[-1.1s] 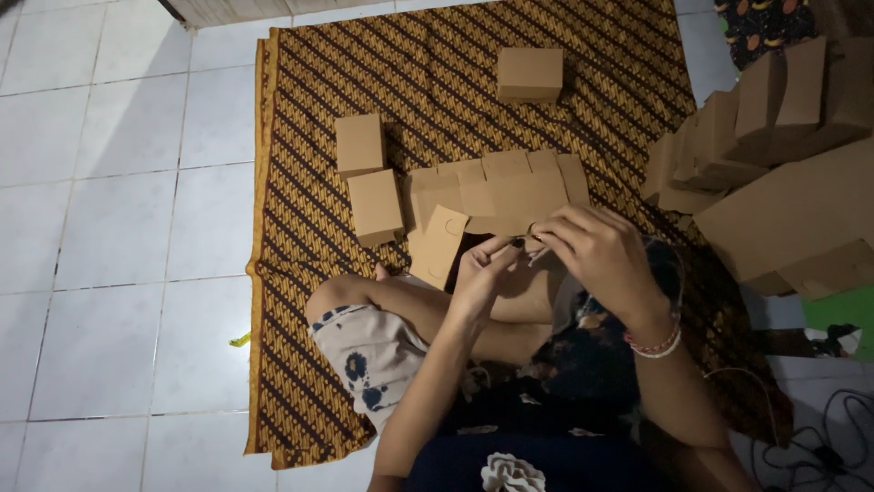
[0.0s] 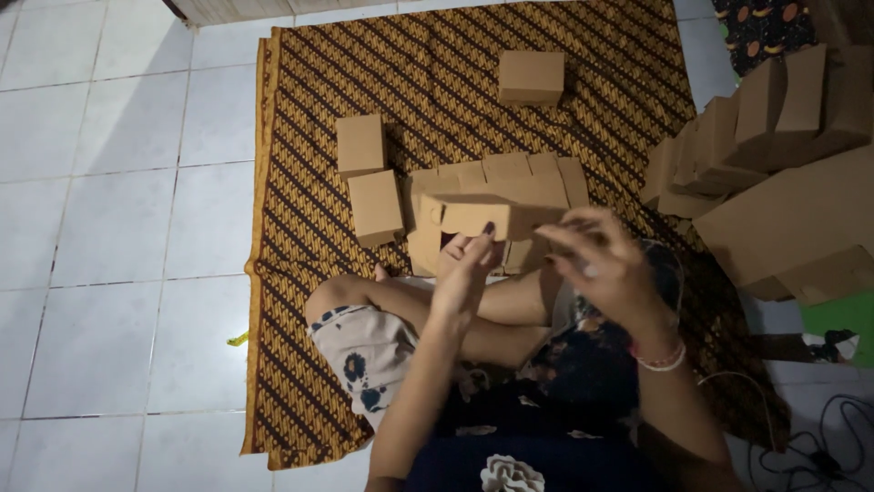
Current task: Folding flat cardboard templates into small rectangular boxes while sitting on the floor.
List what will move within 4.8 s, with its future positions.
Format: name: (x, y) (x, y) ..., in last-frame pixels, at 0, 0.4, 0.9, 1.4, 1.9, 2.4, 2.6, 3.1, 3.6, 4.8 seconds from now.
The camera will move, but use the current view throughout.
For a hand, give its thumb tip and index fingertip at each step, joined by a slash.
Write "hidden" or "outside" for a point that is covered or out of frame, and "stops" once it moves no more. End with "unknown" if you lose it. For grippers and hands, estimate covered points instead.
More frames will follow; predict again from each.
brown cardboard box with hinged lid: (492, 227) (496, 225) (515, 230) (537, 205) (522, 218) (521, 229) (521, 229) (515, 240) (516, 220) (497, 242)
left hand: (488, 236)/(488, 229) (435, 225)/(441, 227) (435, 222)/(443, 232) (391, 239)/(382, 204) (417, 214)/(420, 180) (438, 216)/(447, 208) (434, 216)/(445, 216) (439, 219)/(446, 217) (387, 212)/(412, 174) (436, 247)/(449, 225)
right hand: (555, 246)/(544, 226) (564, 236)/(593, 172) (582, 211)/(572, 161) (633, 186)/(635, 146) (611, 195)/(609, 160) (608, 201)/(602, 159) (608, 203)/(605, 159) (604, 209)/(602, 160) (612, 207)/(619, 180) (583, 242)/(585, 200)

